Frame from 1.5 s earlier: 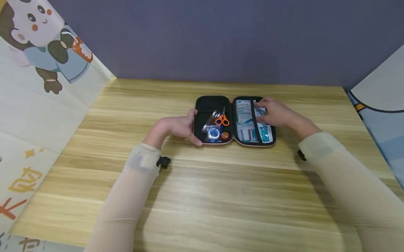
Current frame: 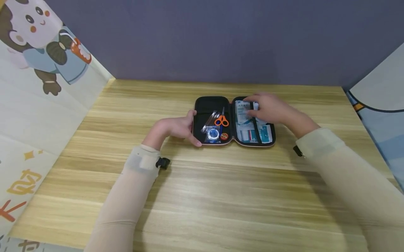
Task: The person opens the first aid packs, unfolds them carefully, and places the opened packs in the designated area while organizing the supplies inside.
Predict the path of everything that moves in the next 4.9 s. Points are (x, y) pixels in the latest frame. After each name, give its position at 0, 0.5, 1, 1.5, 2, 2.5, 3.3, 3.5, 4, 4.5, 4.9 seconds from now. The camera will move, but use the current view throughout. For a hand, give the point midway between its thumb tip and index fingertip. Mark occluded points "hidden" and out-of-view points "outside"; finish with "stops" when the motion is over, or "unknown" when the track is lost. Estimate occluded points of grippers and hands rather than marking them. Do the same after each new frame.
tape roll in clear wrapper: (214, 134) (214, 134) (211, 131) (244, 107) (269, 126) (264, 132) (255, 133) (253, 133) (248, 134) stops
right hand: (246, 107) (215, 133) (212, 133) (248, 106) (272, 127) (267, 134) (261, 135) stops

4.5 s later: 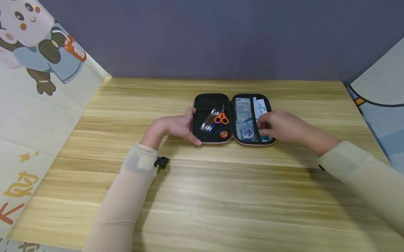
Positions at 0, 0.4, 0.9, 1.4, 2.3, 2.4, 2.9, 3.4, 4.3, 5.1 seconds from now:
clear pack of cotton swabs: (210, 120) (210, 120) (210, 120) (210, 120) (210, 120) (210, 120) (211, 118) (208, 118) (218, 115) (218, 115)
orange-handled scissors: (222, 117) (222, 117) (222, 117) (222, 117) (222, 117) (222, 117) (222, 117) (222, 117) (214, 112) (211, 111)
right hand: (261, 132) (262, 132) (262, 133) (264, 132) (271, 124) stops

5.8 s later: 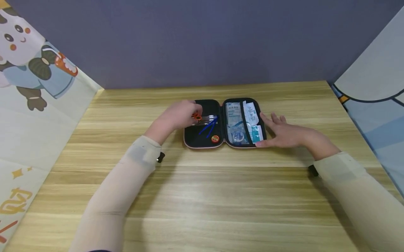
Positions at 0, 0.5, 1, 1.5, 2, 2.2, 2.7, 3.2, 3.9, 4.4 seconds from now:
clear pack of cotton swabs: (206, 120) (206, 120) (206, 119) (206, 114) (206, 108) (206, 108) (205, 105) (206, 106) (200, 107) (200, 107)
orange-handled scissors: (197, 116) (212, 131) (212, 135) stops
left hand: (200, 119) (212, 134) (202, 121) (203, 115) (202, 113) (202, 111) (202, 105) (204, 106) (218, 128) (219, 138)

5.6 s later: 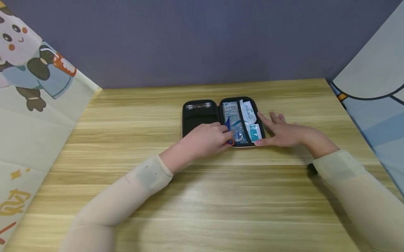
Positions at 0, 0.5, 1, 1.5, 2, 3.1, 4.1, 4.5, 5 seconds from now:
blue plastic tweezers: (228, 125) (226, 128) (226, 128) (226, 128) (226, 128) (227, 130) (207, 130) (206, 134) (207, 134)
small round red tin: hidden (213, 139) (209, 123) hidden hidden hidden (210, 110) stops
left hand: (233, 140) (217, 141) (210, 123) (213, 114) (217, 110) (226, 125) (202, 131) (206, 133) (205, 137)

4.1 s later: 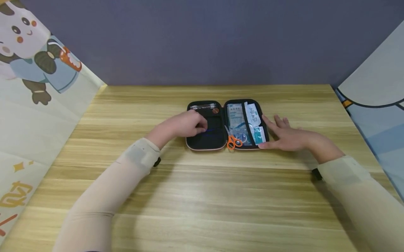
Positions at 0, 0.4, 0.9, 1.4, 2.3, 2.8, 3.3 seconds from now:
blue plastic tweezers: (211, 130) (210, 135) (211, 135) (211, 139) hidden hidden hidden
left hand: (206, 132) (210, 134) (209, 137) (205, 140) (233, 135) (228, 138) (226, 138)

